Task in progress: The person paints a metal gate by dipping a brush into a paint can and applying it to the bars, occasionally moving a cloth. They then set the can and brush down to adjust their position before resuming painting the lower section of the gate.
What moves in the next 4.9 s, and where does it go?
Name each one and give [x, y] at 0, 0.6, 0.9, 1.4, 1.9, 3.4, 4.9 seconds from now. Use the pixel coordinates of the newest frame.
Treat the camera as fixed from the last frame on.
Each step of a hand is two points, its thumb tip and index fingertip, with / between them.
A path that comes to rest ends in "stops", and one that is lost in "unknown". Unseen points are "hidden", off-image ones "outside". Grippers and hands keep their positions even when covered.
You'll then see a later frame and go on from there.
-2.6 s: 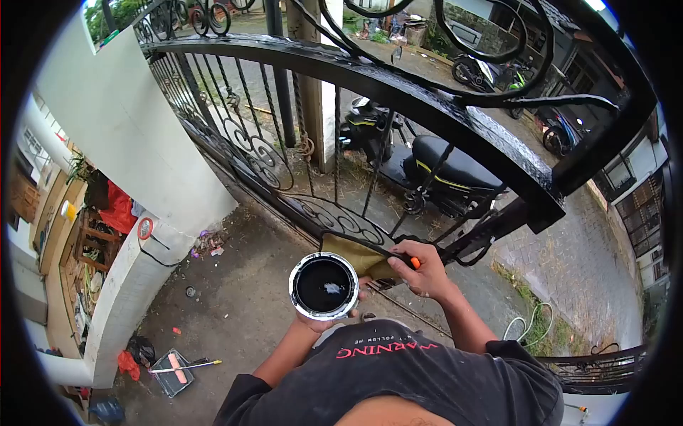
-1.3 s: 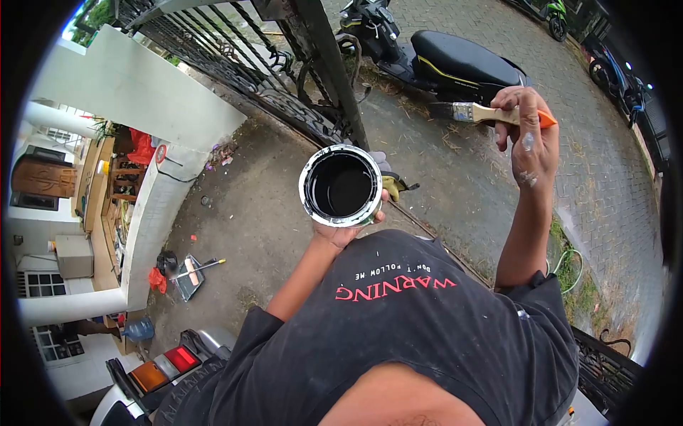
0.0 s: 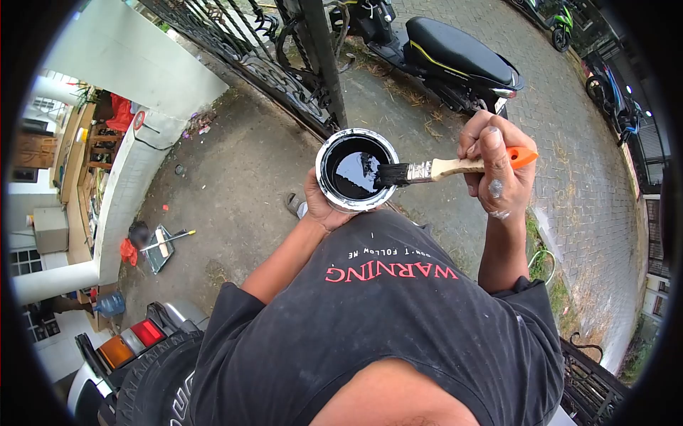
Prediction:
open can of black paint: [356, 170] [361, 166] [334, 172] [299, 189] [300, 190] [300, 189] [305, 187]
paintbrush with orange-tipped handle: [454, 166] [447, 135] outside outside outside outside [338, 3]
left hand: [315, 156]/[360, 148] [314, 152]/[368, 142] [298, 160]/[353, 146] [278, 181]/[321, 163] [278, 182]/[323, 166] [280, 184]/[323, 169] [283, 181]/[329, 164]
right hand: [478, 128]/[480, 162] [506, 97]/[487, 120] [479, 16]/[489, 29] outside outside [307, 1]/outside [330, 13]/outside

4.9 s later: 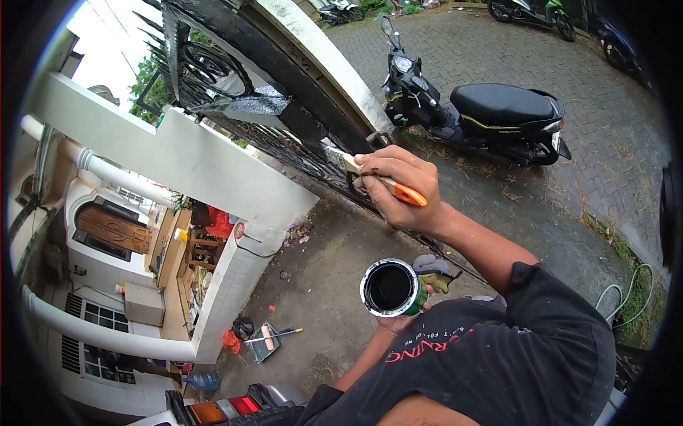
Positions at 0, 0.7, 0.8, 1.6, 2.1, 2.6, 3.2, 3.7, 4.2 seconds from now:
open can of black paint: [392, 289] [390, 288] [391, 288] [392, 289] [389, 288] [389, 289] [388, 291] [394, 286] [413, 273]
paintbrush with orange-tipped handle: [368, 173] [363, 152] [371, 158] [379, 151] [379, 146] [358, 143] [357, 35] [478, 151] [499, 128]
left hand: [374, 286]/[408, 268] [376, 286]/[408, 269] [375, 287]/[408, 269] [378, 286]/[409, 270] [376, 288]/[407, 271] [374, 287]/[406, 270] [374, 287]/[406, 272] [372, 281]/[406, 265] [382, 280]/[425, 252]
right hand: [367, 180]/[363, 169] [369, 162]/[366, 153] [376, 164]/[371, 155] [376, 157]/[372, 147] [387, 146]/[380, 145] [360, 148]/[355, 138] [369, 46]/[362, 32] [499, 139]/[497, 142] [491, 118]/[497, 125]

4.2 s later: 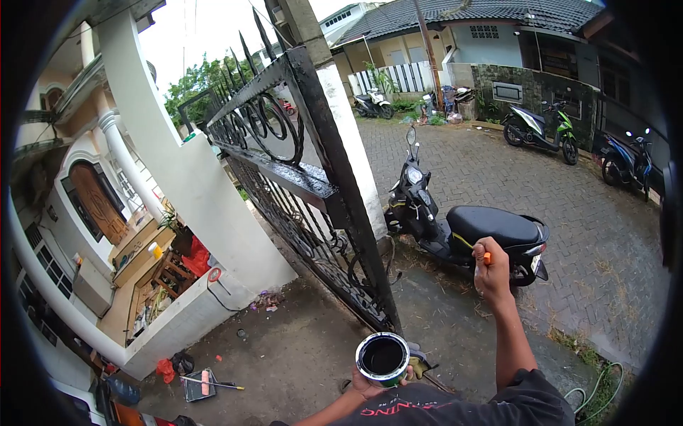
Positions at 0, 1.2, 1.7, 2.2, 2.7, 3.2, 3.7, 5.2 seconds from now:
open can of black paint: [382, 358] [363, 359] [374, 360] [385, 360] [387, 362] [392, 366] [392, 364] [400, 352]
paintbrush with orange-tipped handle: [480, 253] [305, 58] [459, 201] [489, 301] [481, 299] [417, 345] [421, 337] [440, 284]
left hand: [354, 358]/[396, 343] [336, 360]/[376, 344] [354, 354]/[390, 347] [381, 353]/[409, 347] [378, 352]/[408, 347] [379, 355]/[400, 352] [370, 353]/[396, 350] [383, 336]/[412, 333]
right hand: [476, 246]/[479, 251] [295, 44]/[295, 34] [453, 184]/[452, 183] [514, 284]/[496, 289] [512, 281]/[498, 291] [402, 350]/[420, 341] [424, 327]/[430, 329] [470, 260]/[458, 271]

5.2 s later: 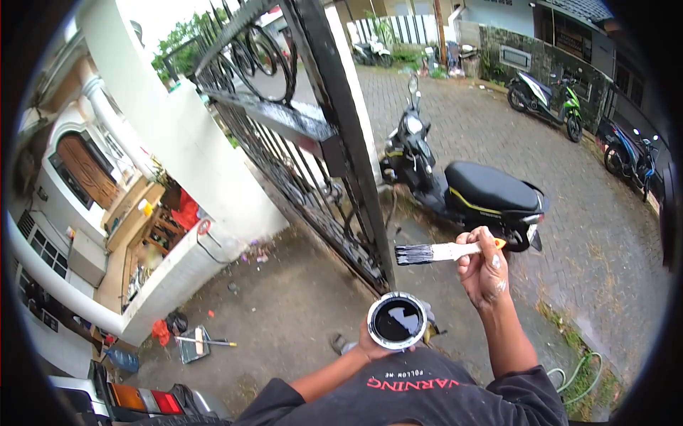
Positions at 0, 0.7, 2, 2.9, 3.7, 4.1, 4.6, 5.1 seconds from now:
open can of black paint: [397, 321] [367, 335] [368, 341] [365, 334] [368, 338] [360, 338] [367, 334] [371, 333]
paintbrush with orange-tipped handle: [450, 251] outside outside [423, 36] [375, 17] [381, 60] outside [405, 16]
left hand: [379, 301]/[412, 300] [338, 331]/[384, 316] [337, 334]/[382, 321] [344, 327]/[383, 320] [350, 327]/[388, 323] [342, 328]/[380, 321] [350, 326]/[388, 320] [354, 322]/[392, 318]
right hand: [486, 227]/[472, 238] outside outside [430, 30]/[418, 32] outside/[373, 4] [385, 53]/[384, 54] outside [412, 1]/[407, 3]

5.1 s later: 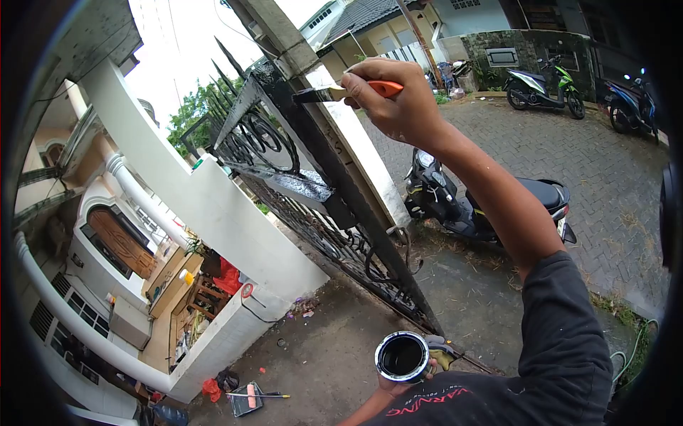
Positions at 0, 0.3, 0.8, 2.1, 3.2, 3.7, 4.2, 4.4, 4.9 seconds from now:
paintbrush with orange-tipped handle: [345, 94] [338, 83] [329, 63] [374, 161] [314, 83] [380, 207] [291, 58] [357, 160] [349, 119]
right hand: [344, 81]/[344, 81] [338, 81]/[338, 80] [327, 50]/[327, 52] [367, 167]/[365, 160] [317, 91]/[306, 88] [392, 209]/[384, 206] [293, 62]/[286, 60] [363, 171]/[355, 166] [355, 128]/[345, 119]

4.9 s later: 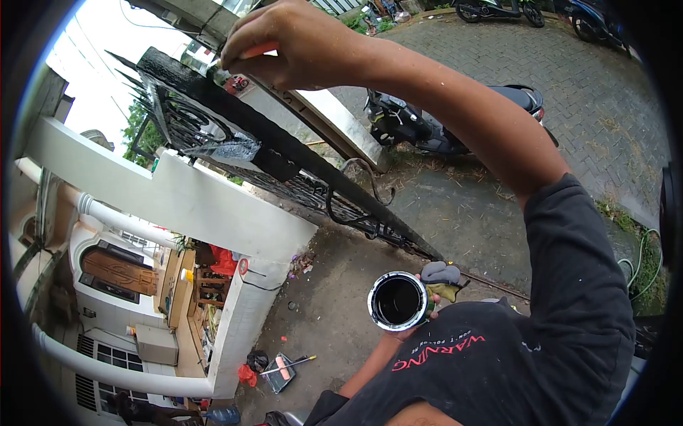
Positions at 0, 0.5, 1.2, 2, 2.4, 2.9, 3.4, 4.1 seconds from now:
open can of black paint: [398, 301] [395, 301] [399, 301] [426, 288] [426, 289] [428, 290] [430, 291] [423, 290]
paintbrush with orange-tipped handle: [229, 62] [342, 147] [448, 197] [428, 272] [428, 275] [449, 282] [446, 288] [441, 273]
left hand: [384, 291]/[417, 276] [381, 294]/[414, 277] [383, 290]/[414, 275] [391, 286]/[427, 266] [396, 289]/[427, 264] [421, 287]/[431, 271] [404, 282]/[425, 272] [411, 292]/[425, 272]
right hand: [239, 68]/[226, 64] [349, 156]/[337, 153] [463, 182]/[455, 188] [412, 270]/[435, 265] [412, 272]/[436, 267] [437, 274]/[462, 269] [433, 279]/[460, 273] [444, 246]/[460, 249]

